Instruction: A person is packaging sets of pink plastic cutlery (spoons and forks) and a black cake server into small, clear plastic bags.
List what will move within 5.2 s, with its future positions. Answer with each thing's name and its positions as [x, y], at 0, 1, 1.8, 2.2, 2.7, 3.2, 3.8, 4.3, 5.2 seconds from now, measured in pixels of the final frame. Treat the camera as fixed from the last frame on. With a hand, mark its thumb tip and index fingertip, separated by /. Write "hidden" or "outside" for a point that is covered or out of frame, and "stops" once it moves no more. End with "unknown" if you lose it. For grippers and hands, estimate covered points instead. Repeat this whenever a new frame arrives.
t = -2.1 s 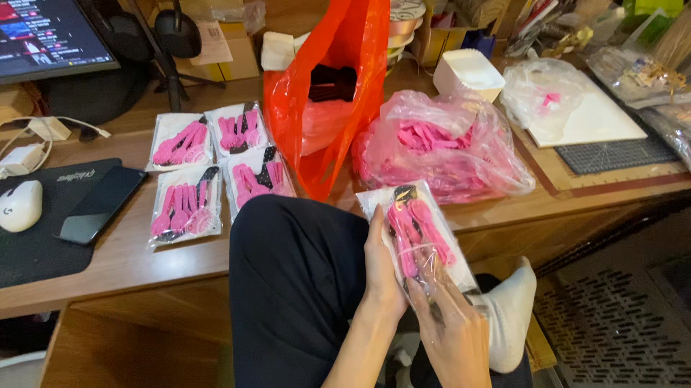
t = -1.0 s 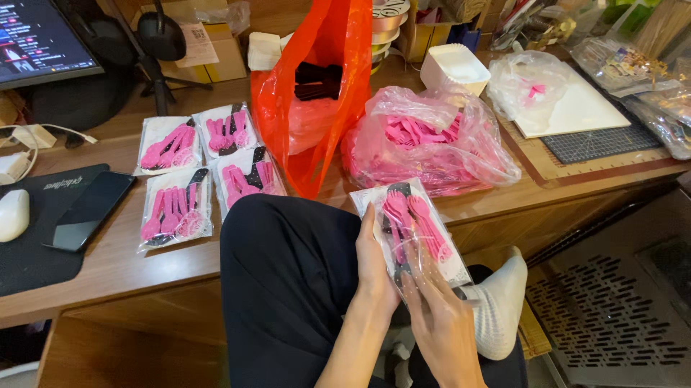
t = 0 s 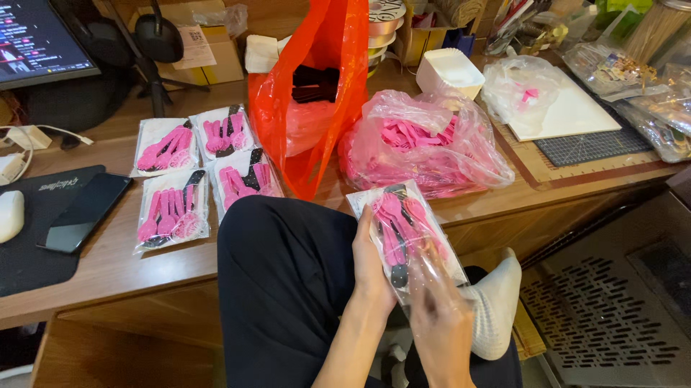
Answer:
clear packet of pink cutlery and white plates: [407, 239] [414, 247] stops
left hand: [372, 210]/[401, 202] [386, 212]/[416, 210] [382, 216]/[411, 211] [380, 215]/[409, 210] [387, 215]/[419, 210] [388, 214]/[423, 213] [381, 213]/[410, 206] [382, 213]/[411, 206] [387, 215]/[417, 207]
right hand: [413, 281]/[416, 257] [436, 279]/[439, 260] [432, 284]/[436, 274] [403, 289]/[401, 267] [405, 281]/[411, 265] [415, 279]/[419, 262] [422, 278]/[426, 259] [415, 281]/[413, 257] [435, 279]/[441, 269]

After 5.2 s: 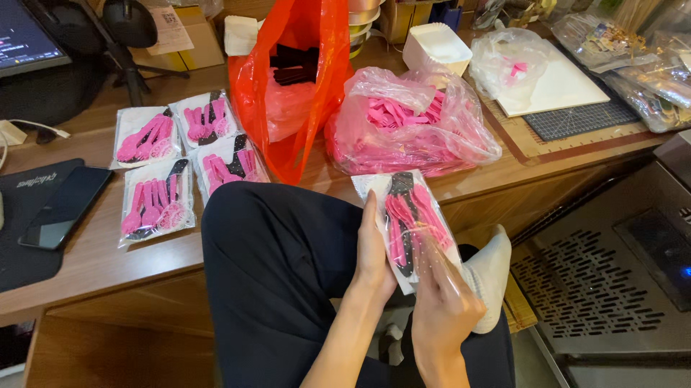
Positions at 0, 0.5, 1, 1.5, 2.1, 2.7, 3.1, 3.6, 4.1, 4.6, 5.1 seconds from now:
clear packet of pink cutlery and white plates: [406, 228] [398, 228] [395, 225] [394, 225] [394, 220] [398, 222] [404, 229] [403, 230] [406, 229] [431, 261] [453, 347]
left hand: [375, 196]/[405, 187] [362, 196]/[390, 186] [360, 195]/[390, 186] [358, 194]/[389, 185] [361, 195]/[390, 186] [364, 195]/[397, 188] [361, 198]/[393, 189] [361, 198]/[397, 192] [364, 196]/[399, 193] [392, 219]/[417, 221] [433, 308]/[465, 333]
right hand: [425, 257]/[430, 247] [428, 258]/[430, 254] [403, 258]/[400, 247] [417, 257]/[413, 253] [395, 261]/[392, 240] [399, 262]/[397, 234] [428, 258]/[429, 262] [424, 267]/[411, 264] [412, 265]/[411, 259] [508, 325]/[521, 338] [499, 386]/[499, 374]

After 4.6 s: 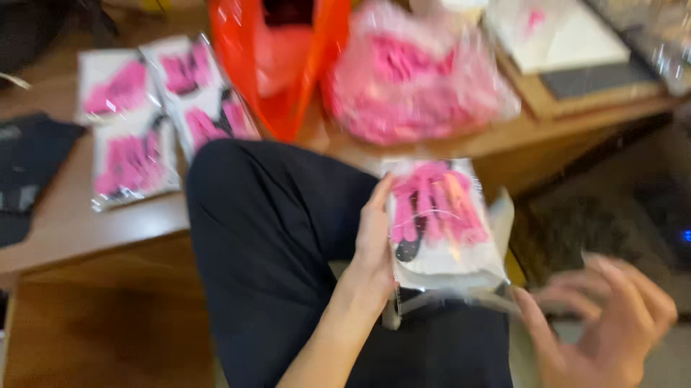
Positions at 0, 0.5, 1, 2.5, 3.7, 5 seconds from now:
clear packet of pink cutlery and white plates: [441, 224] [461, 313] [475, 316] [445, 291] [458, 274] [459, 272]
left hand: [398, 178]/[426, 181] [438, 273]/[470, 297] [457, 283]/[464, 272] [435, 252]/[443, 236] [437, 246]/[443, 237] [429, 246]/[432, 235]
right hand: [523, 291]/[537, 305] [513, 353]/[513, 341] [536, 285]/[537, 280] [446, 250]/[441, 225] [452, 248]/[445, 229] [571, 222]/[560, 219]

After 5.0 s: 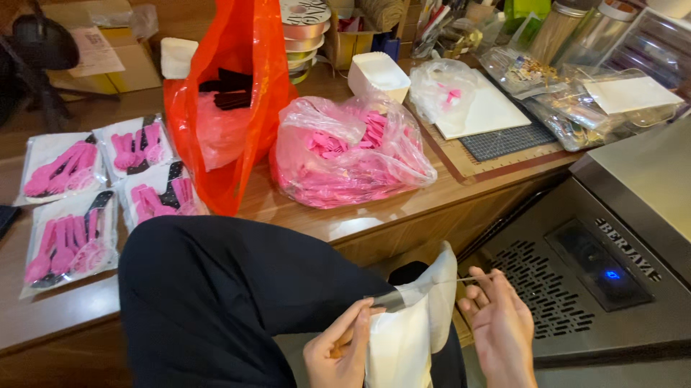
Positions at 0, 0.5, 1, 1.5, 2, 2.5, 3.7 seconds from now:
thin adhesive backing strip: [453, 280] [454, 279] [439, 283] [439, 270] [461, 270] [434, 283] [434, 291]
right hand: [498, 280]/[489, 278] [489, 273]/[483, 267] [447, 295]/[436, 290] [453, 273]/[449, 274] [477, 266]/[474, 264] [438, 294]/[437, 287] [436, 295]/[440, 295]

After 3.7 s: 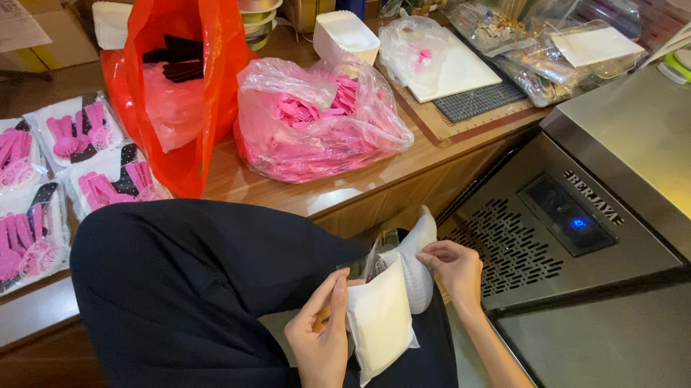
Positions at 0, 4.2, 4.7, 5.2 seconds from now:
clear packet of pink cutlery and white plates: [379, 315] hidden hidden [359, 219]
thin adhesive backing strip: [417, 257] [446, 40] hidden hidden
right hand: [419, 261]/[423, 260] [445, 52]/[446, 71] unknown

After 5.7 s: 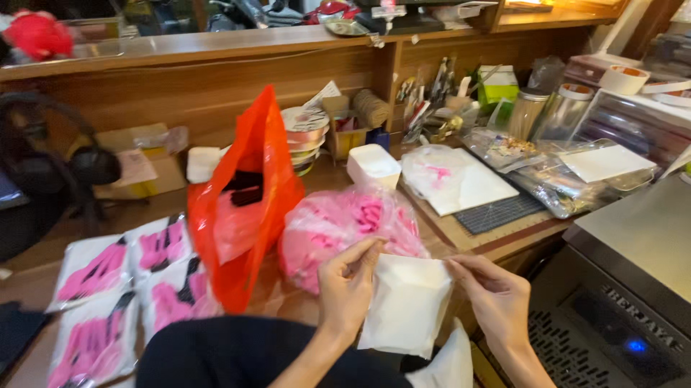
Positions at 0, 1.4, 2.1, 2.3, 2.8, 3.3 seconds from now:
clear packet of pink cutlery and white plates: [405, 304] [338, 287] [336, 289] [336, 292] [330, 292] [330, 294]
left hand: [380, 253]/[383, 242] [333, 243]/[333, 233] [325, 250]/[320, 250] [314, 249]/[329, 249] [306, 269]/[316, 263] [303, 277]/[318, 265]
right hand: [451, 269]/[450, 266] [370, 255]/[371, 249] [372, 257]/[371, 253] [380, 263]/[370, 260] [372, 275]/[366, 272] [377, 282]/[372, 277]

